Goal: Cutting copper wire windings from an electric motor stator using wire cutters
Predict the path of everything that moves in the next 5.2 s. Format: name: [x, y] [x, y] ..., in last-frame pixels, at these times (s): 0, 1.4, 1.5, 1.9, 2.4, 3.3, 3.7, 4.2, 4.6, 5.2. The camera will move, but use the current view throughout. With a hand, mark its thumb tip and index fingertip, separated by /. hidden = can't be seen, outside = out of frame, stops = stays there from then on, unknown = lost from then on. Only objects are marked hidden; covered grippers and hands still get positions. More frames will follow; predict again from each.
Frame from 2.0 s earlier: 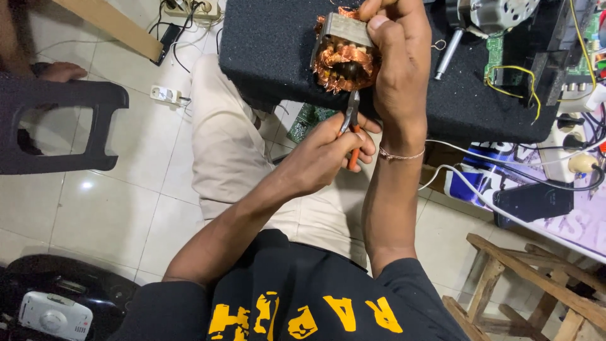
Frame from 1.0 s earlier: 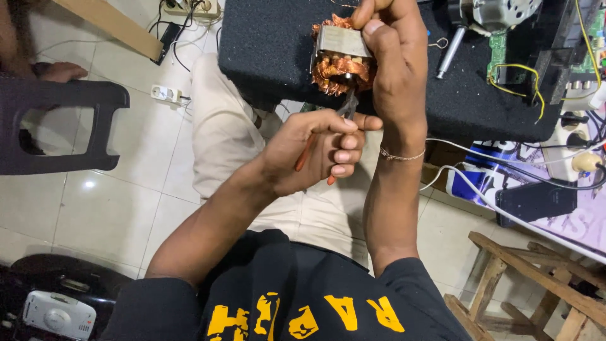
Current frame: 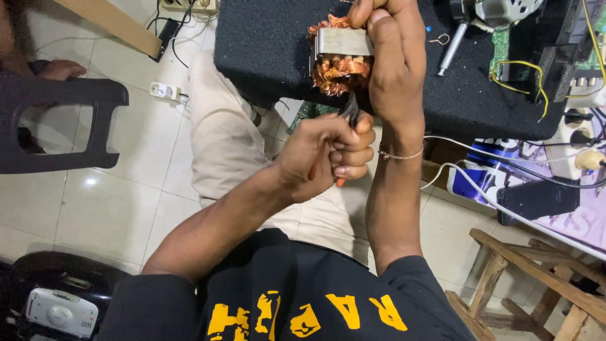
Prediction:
motor stator with copper windings: [342, 54] [346, 40] [347, 40] [347, 42] [344, 48] [331, 64] [329, 68] stops
orange-handled wire cutters: [343, 133] [316, 113] [320, 117] [327, 117] [332, 129] [319, 136] [321, 137] [325, 140] [328, 138] [330, 144]
left hand: [351, 141]/[359, 130] [311, 101]/[354, 103] [317, 114]/[356, 106] [329, 115]/[359, 108] [330, 126]/[369, 127] [321, 125]/[350, 140] [325, 123]/[357, 151] [325, 134]/[356, 150] [328, 126]/[352, 142] [354, 128]/[346, 150]
right hand: [378, 18]/[352, 16] [377, 2]/[365, 29] outside/[368, 36] [378, 0]/[367, 28] [370, 6]/[353, 18] [345, 41]/[317, 28] [345, 44]/[314, 37] [346, 41]/[316, 33] [348, 38]/[315, 35] [348, 28]/[319, 32]

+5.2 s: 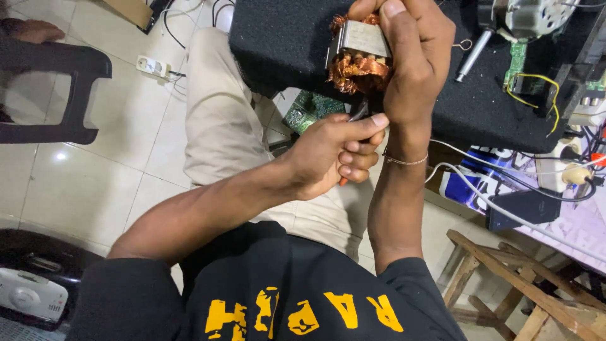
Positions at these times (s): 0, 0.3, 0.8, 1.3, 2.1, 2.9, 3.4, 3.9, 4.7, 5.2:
motor stator with copper windings: [360, 52] [363, 52] [370, 49] [365, 48] [362, 39] [367, 43] [366, 50] [365, 52] [361, 49] [359, 52]
orange-handled wire cutters: [350, 135] [353, 136] [361, 138] [357, 133] [360, 127] [356, 135] [348, 134] [352, 138] [346, 136] [350, 131]
left hand: [378, 120]/[368, 143] [380, 128]/[372, 148] [383, 123]/[383, 152] [378, 159]/[359, 144] [384, 142]/[365, 142] [375, 138]/[359, 137] [358, 125]/[373, 127] [363, 123]/[392, 144] [355, 133]/[368, 143] [384, 141]/[371, 149]
right hand: [393, 9]/[356, 10] outside/[366, 6] [416, 1]/[384, 6] outside/[403, 44] [410, 0]/[402, 8] [417, 12]/outside [420, 12]/[392, 9] [422, 14]/[397, 11] [413, 15]/[391, 17] [412, 13]/[387, 18]

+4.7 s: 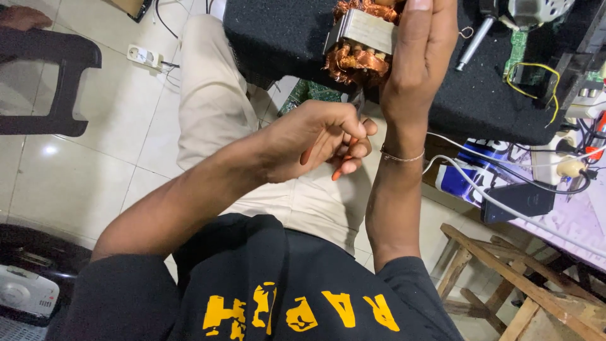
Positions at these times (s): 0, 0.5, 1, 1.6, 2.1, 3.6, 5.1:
motor stator with copper windings: [363, 40] [361, 42] [366, 42] [368, 32] [372, 24] [373, 24] [380, 10]
orange-handled wire cutters: [346, 130] [349, 125] [356, 123] [357, 120] [357, 113] stops
left hand: [355, 128]/[368, 138] [384, 136]/[371, 144] [374, 135]/[376, 138] [368, 126]/[367, 131] [379, 136]/[390, 130] [389, 114]/[383, 130] [382, 109]/[400, 112]
right hand: [418, 4]/[395, 6] [418, 2]/[391, 7] [420, 0]/[398, 9] outside outside outside/[405, 10] outside

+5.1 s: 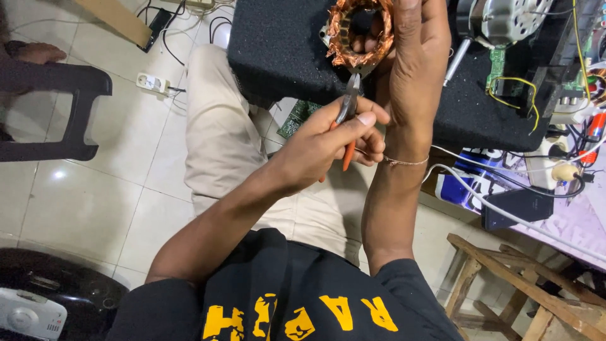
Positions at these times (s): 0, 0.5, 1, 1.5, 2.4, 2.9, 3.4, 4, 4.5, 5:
motor stator with copper windings: [360, 32] [358, 34] [354, 52] [351, 60] [346, 77] [358, 79] [376, 93] [385, 99] [408, 85] [411, 68]
orange-handled wire cutters: [345, 119] [344, 116] [343, 129] [341, 134] [327, 133] [325, 131] [337, 126] [339, 124] [335, 141] [343, 139]
left hand: [367, 118]/[385, 121] [365, 102]/[387, 117] [362, 111]/[377, 136] [365, 126]/[355, 150] [340, 138]/[344, 152] [337, 126]/[326, 130] [339, 125]/[326, 111] [340, 131]/[329, 120] [358, 140]/[353, 135] [364, 147]/[368, 156]
right hand: outside [405, 6]/[383, 1] [384, 31]/[377, 10] [377, 55]/[367, 31] [372, 73]/[368, 47] [408, 72]/[400, 50] [370, 131]/[402, 74] [346, 111]/[417, 74] [392, 102]/[445, 54] [394, 68]/[429, 31]

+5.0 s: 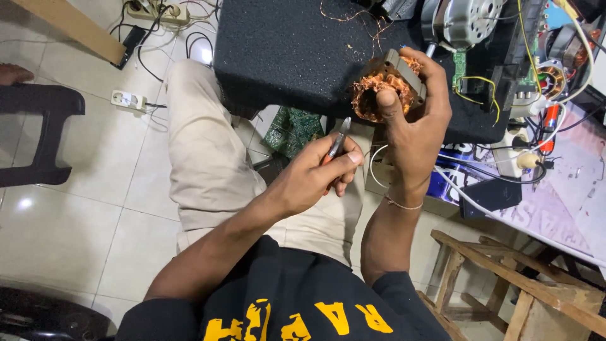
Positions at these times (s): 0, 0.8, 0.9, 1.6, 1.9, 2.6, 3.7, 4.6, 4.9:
orange-handled wire cutters: [332, 152] [346, 150] [351, 150] [348, 146] [345, 157] [344, 161] stops
left hand: [352, 158]/[357, 166] [359, 152]/[376, 152] [360, 149]/[381, 152] [359, 129]/[362, 139] [358, 132]/[359, 154] [359, 134]/[356, 163] [347, 141]/[372, 172] [339, 120]/[361, 149] [340, 130]/[354, 160]
right hand: [375, 88]/[403, 54] [394, 82]/[416, 46] [391, 83]/[416, 47] [390, 91]/[413, 55] [383, 103]/[409, 58] [363, 107]/[400, 60] [368, 92]/[399, 55] [363, 97]/[397, 56] [365, 99]/[398, 57]

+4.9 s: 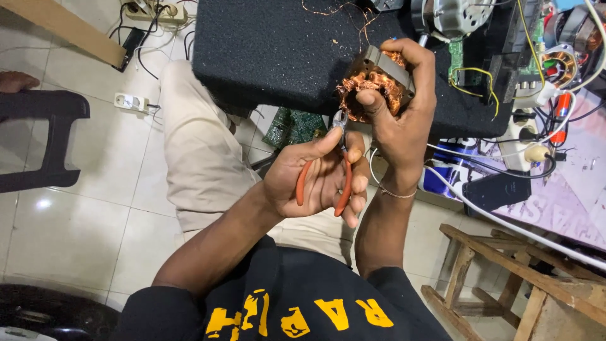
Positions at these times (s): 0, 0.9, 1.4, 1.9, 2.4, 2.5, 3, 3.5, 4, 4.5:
motor stator with copper windings: [376, 83] [373, 87] [375, 86] [379, 82] [377, 68] [376, 69] [371, 73] [365, 75] [366, 88] [365, 95]
left hand: [332, 125]/[346, 156] [332, 119]/[344, 154] [345, 161]/[326, 184] [347, 155]/[348, 162] [351, 146]/[368, 157] [351, 146]/[366, 160] [357, 139]/[353, 145] [360, 140]/[370, 161] [360, 147]/[368, 165] [358, 146]/[369, 170]
right hand: [352, 93]/[387, 48] [349, 100]/[383, 51] [353, 97]/[383, 49] [361, 82]/[391, 44] [370, 49]/[385, 38] [376, 47]/[383, 43] [424, 68]/[383, 37] [405, 54]/[382, 40] [397, 76]/[387, 50] [384, 94]/[382, 59]

